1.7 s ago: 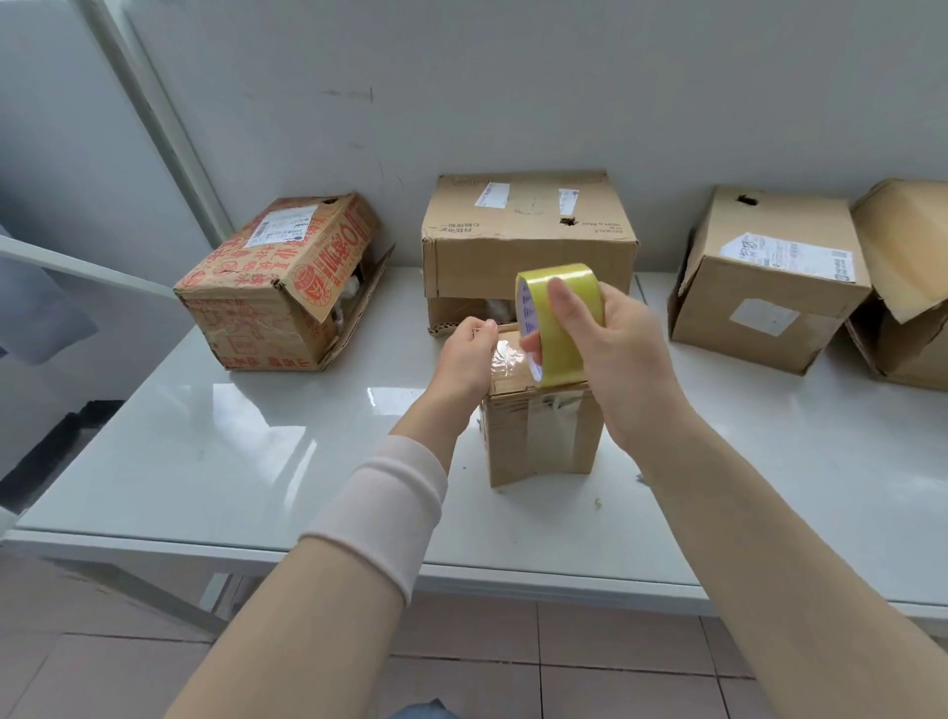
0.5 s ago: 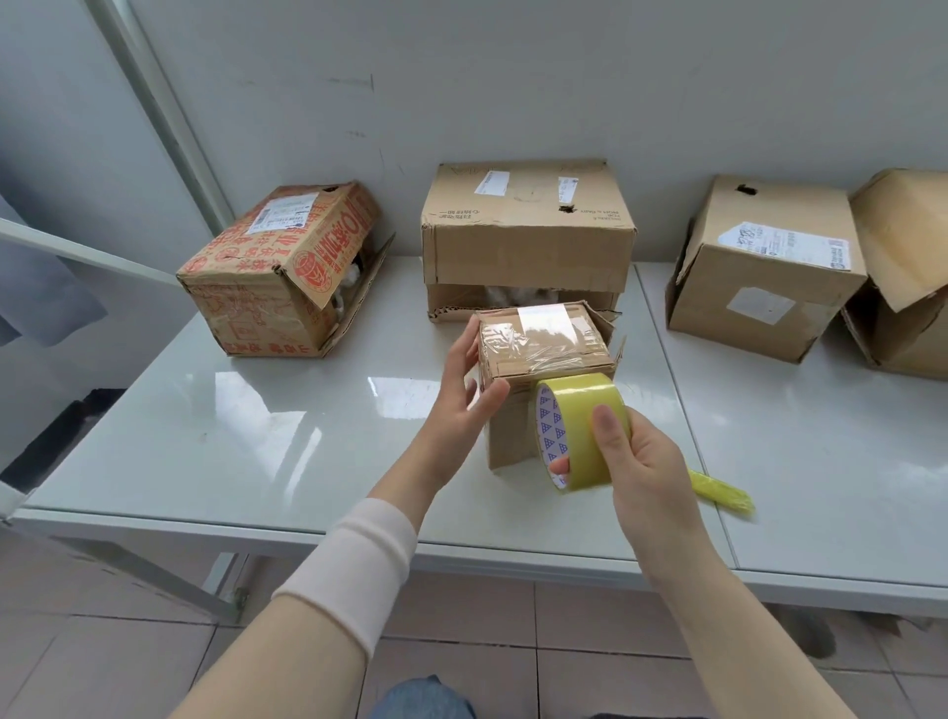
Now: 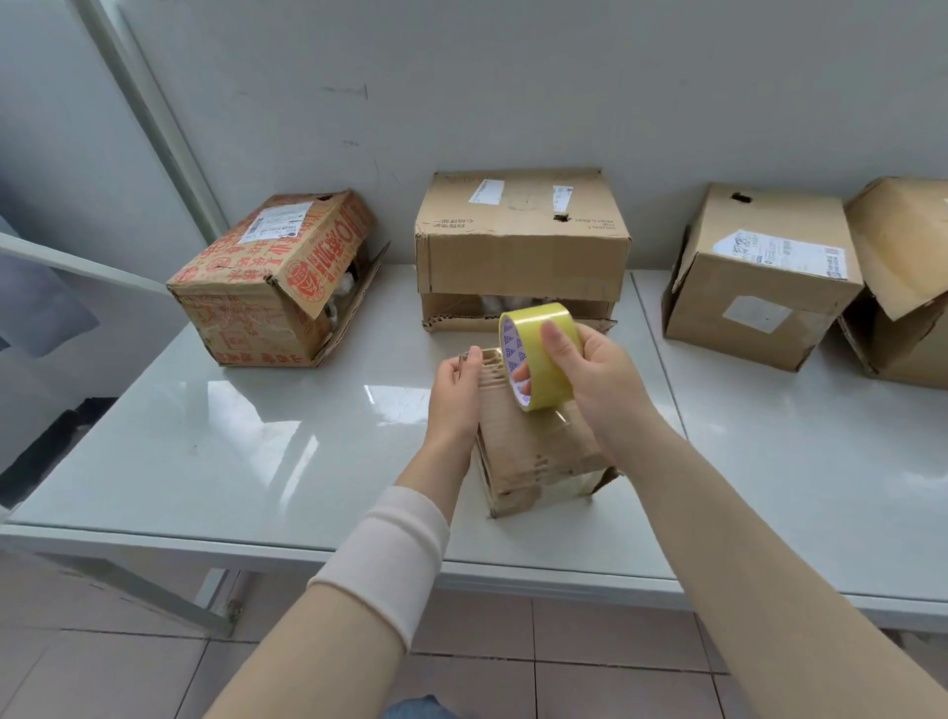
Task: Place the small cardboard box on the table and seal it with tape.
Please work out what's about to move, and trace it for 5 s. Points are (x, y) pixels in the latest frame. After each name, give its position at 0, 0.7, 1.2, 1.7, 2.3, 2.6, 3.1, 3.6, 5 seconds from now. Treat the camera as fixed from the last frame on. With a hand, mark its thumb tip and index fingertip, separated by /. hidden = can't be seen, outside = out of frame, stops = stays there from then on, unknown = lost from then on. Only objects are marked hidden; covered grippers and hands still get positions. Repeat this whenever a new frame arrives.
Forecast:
small brown cardboard box: (542, 433) (525, 422) (538, 427) (539, 406) (529, 391) (522, 384) stops
yellowish packing tape roll: (539, 357) (575, 460) (589, 518) (569, 495) (547, 508) (548, 508) (550, 507) (549, 504) (550, 532)
yellow utility knife: (693, 502) (693, 502) (693, 502) (693, 502) (693, 502) (693, 502) (686, 502) (573, 421) (684, 478)
left hand: (474, 346)/(484, 365) (478, 354)/(490, 366) (477, 354)/(491, 368) (503, 335)/(495, 310) (540, 373)/(547, 355) (506, 424)/(500, 437) (533, 434)/(533, 437) (525, 437)/(530, 443) (538, 454)/(539, 462)
right hand: (540, 318)/(521, 340) (578, 403)/(555, 424) (598, 475)/(576, 488) (561, 453)/(552, 470) (535, 442)/(528, 480) (548, 443)/(523, 481) (684, 510)/(696, 493) (578, 427)/(571, 413) (683, 477)/(683, 466)

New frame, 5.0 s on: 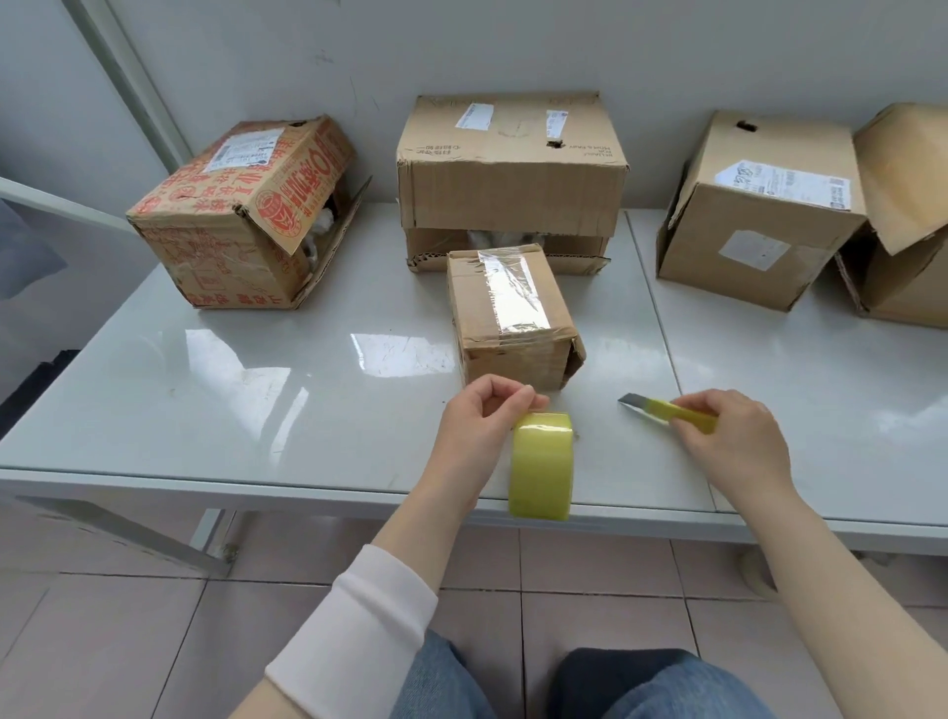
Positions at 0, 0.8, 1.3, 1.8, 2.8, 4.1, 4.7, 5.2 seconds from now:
small brown cardboard box: (511, 319) (511, 319) (511, 319) (523, 311) (540, 379) (553, 385) stops
yellowish packing tape roll: (541, 465) (643, 435) (656, 438) (656, 397) (686, 386) (686, 386) (697, 422) (736, 416)
yellow utility knife: (675, 414) (701, 419) (710, 354) (720, 375) (718, 407) (718, 407) (714, 370) (771, 341)
left hand: (529, 390)/(530, 398) (641, 357)/(644, 364) (674, 366)/(672, 373) (615, 303)/(587, 291) (521, 364)/(486, 334) (692, 300)/(691, 254) (713, 383)/(668, 363) (724, 350)/(725, 352)
right hand: (674, 414)/(674, 404) (675, 420)/(689, 396) (698, 351)/(692, 359) (693, 367)/(695, 373) (565, 352)/(567, 314) (733, 357)/(738, 353) (731, 391)/(713, 374) (785, 342)/(766, 332)

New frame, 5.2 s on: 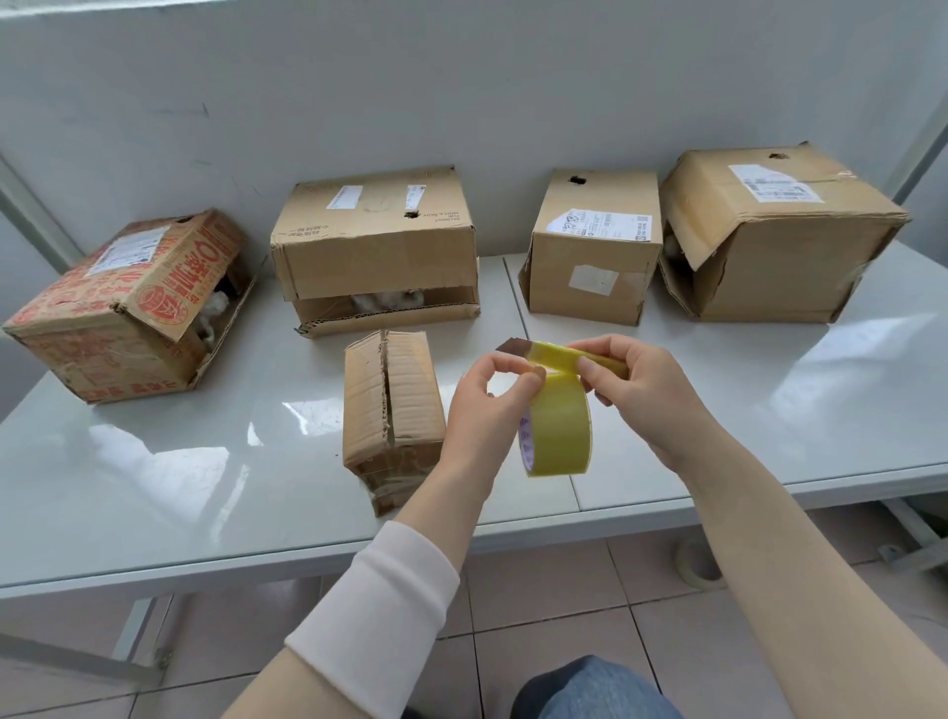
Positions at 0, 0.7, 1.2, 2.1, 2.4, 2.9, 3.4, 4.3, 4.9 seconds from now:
yellowish packing tape roll: (554, 422) (517, 403) (445, 374) (403, 370) (388, 349) (370, 362) (377, 390) (415, 420) (414, 421)
yellow utility knife: (563, 357) (554, 326) (546, 422) (528, 427) stops
left hand: (535, 370)/(534, 372) (505, 345)/(489, 362) (412, 311)/(398, 320) (376, 305)/(370, 303) (349, 251)/(340, 244) (331, 209)/(324, 210) (313, 149)/(305, 149) (396, 328)/(393, 331) (394, 319)/(390, 330)
right hand: (576, 356)/(561, 350) (562, 331)/(560, 326) (558, 418)/(562, 413) (408, 412)/(402, 398) (379, 360)/(389, 377) (361, 392)/(359, 383) (370, 379)/(364, 392) (378, 336)/(360, 379) (380, 336)/(368, 377)

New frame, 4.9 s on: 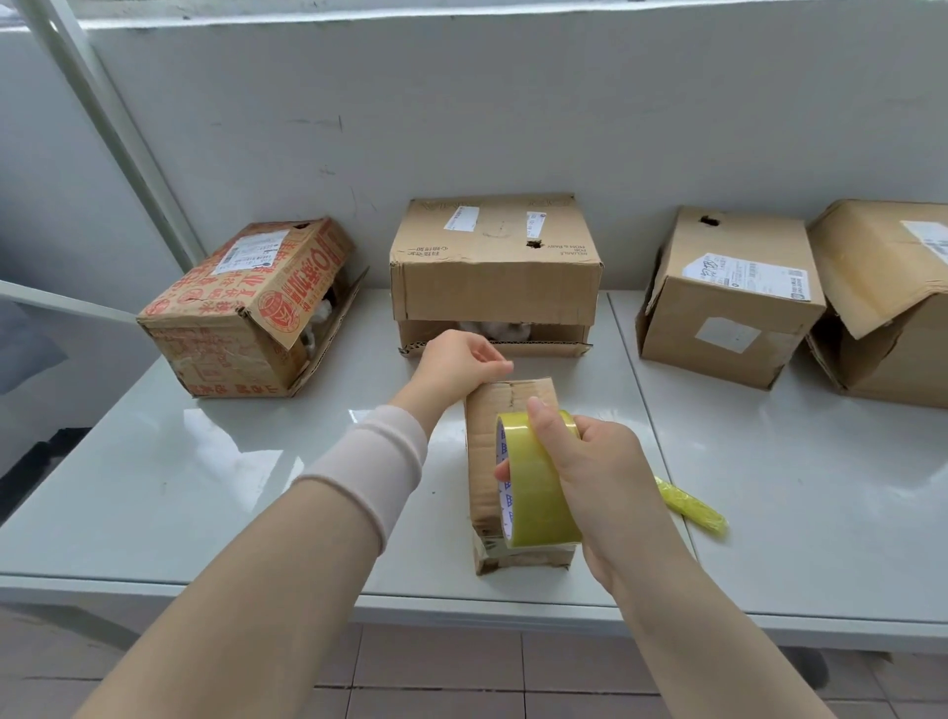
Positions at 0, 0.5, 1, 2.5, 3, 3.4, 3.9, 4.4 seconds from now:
small brown cardboard box: (511, 471) (509, 469) (526, 465) (511, 436) (500, 429) (513, 420) (512, 431) (516, 469)
yellowish packing tape roll: (538, 479) (532, 470) (546, 622) (490, 343) (531, 428) (545, 525) (553, 461) (514, 394)
left hand: (512, 356)/(505, 367) (524, 375)/(518, 389) (526, 372)/(517, 389) (451, 336)/(483, 352) (451, 333)/(479, 353) (459, 334)/(478, 331) (470, 352)/(484, 343) (459, 380)/(478, 390)
right hand: (536, 391)/(513, 433) (496, 511)/(498, 492) (535, 626)/(524, 598) (490, 329)/(477, 342) (549, 403)/(520, 423) (547, 504)/(526, 515) (562, 384)/(522, 432) (496, 389)/(488, 396)

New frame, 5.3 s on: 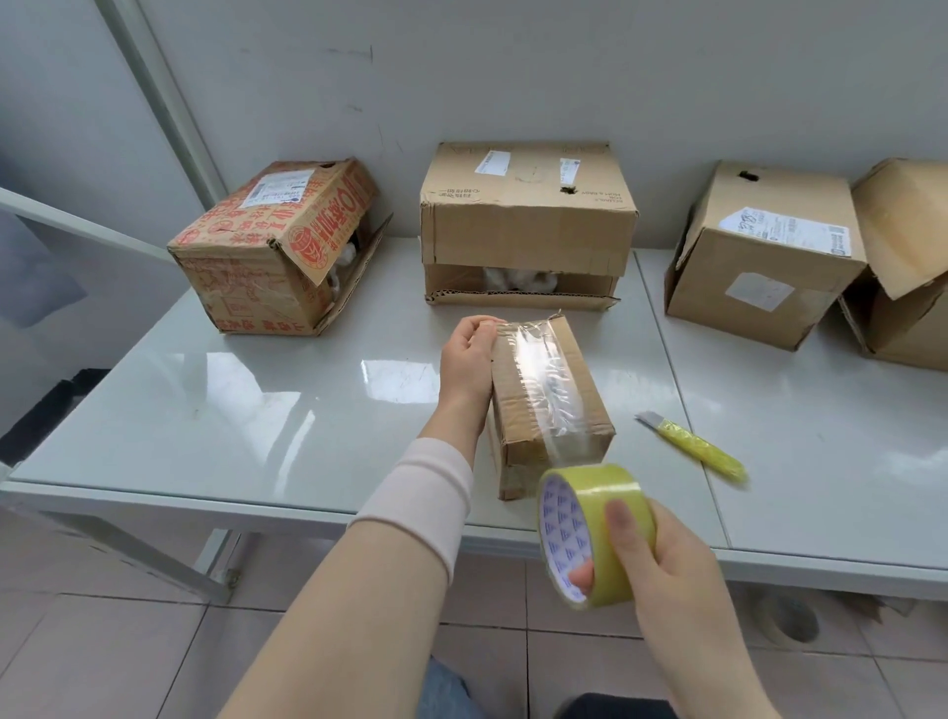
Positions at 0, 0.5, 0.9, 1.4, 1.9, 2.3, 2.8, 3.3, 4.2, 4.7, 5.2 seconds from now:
small brown cardboard box: (545, 403) (546, 398) (554, 392) (563, 403) (566, 406) (577, 384) (563, 372) (535, 414) (543, 396) (531, 367) (532, 363)
yellowish packing tape roll: (595, 535) (584, 515) (600, 342) (585, 295) (608, 331) (599, 491) (608, 429) (543, 328) (584, 506) (574, 467) (572, 504)
left hand: (489, 326)/(504, 329) (535, 447)/(537, 376) (512, 295)/(523, 339) (526, 318)/(539, 315) (522, 318)/(543, 315) (526, 315)/(546, 312) (538, 310)/(545, 289) (501, 327)/(503, 338) (497, 316)/(486, 296) (567, 370)/(578, 333) (504, 389)/(494, 402)
right hand: (618, 502)/(580, 508) (575, 471)/(569, 484) (589, 240)/(559, 329) (573, 288)/(570, 289) (596, 330)/(588, 333) (606, 474)/(587, 473) (637, 413)/(598, 390) (544, 325)/(530, 328) (588, 473)/(568, 489) (573, 432)/(558, 461) (569, 443)/(555, 476)

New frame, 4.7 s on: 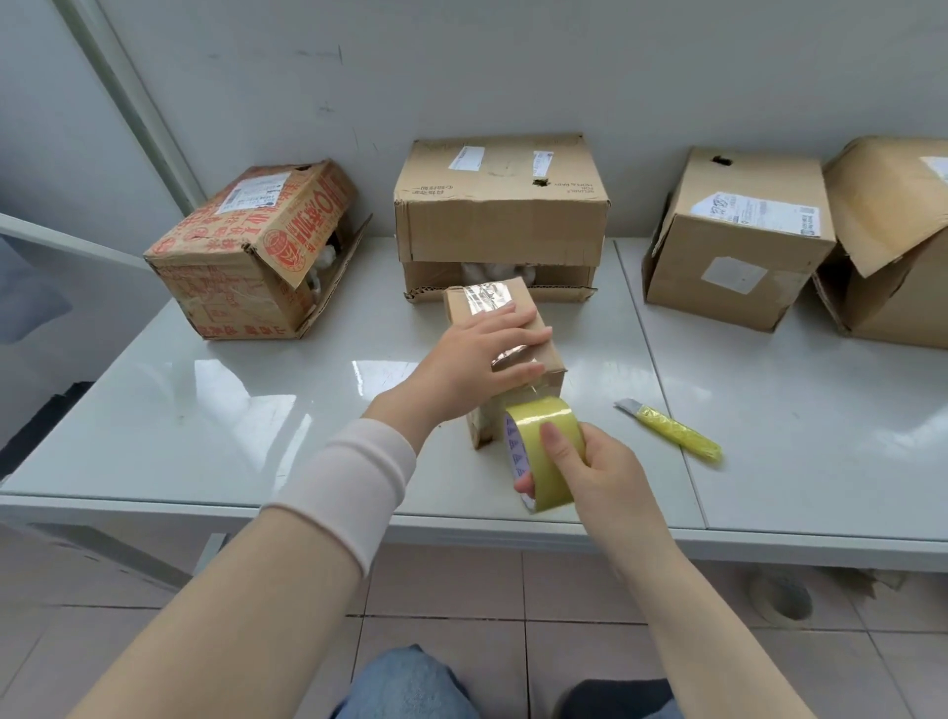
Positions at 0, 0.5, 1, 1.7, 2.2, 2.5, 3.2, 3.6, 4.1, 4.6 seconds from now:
yellowish packing tape roll: (545, 454) (546, 491) (547, 485) (550, 486) (548, 482) (547, 483) (545, 495) (542, 503) (543, 519) (611, 492)
yellow utility knife: (671, 430) (671, 430) (665, 427) (579, 384) (548, 382) (546, 382) (589, 364) (531, 364) (536, 348) (648, 380)
left hand: (540, 359)/(551, 323) (476, 381)/(468, 394) (523, 411)/(526, 412) (522, 409)/(531, 414) (517, 404)/(530, 417) (516, 405)/(528, 418) (524, 419)/(536, 430) (527, 425)/(536, 437) (529, 442)/(539, 456) (634, 411)/(642, 429)
right hand: (543, 419)/(530, 449) (542, 430)/(531, 464) (670, 429)/(688, 411) (567, 391)/(568, 378) (554, 391)/(557, 380) (554, 393)/(558, 382) (576, 367)/(574, 360) (524, 369)/(528, 351) (523, 350)/(527, 347) (631, 380)/(631, 386)

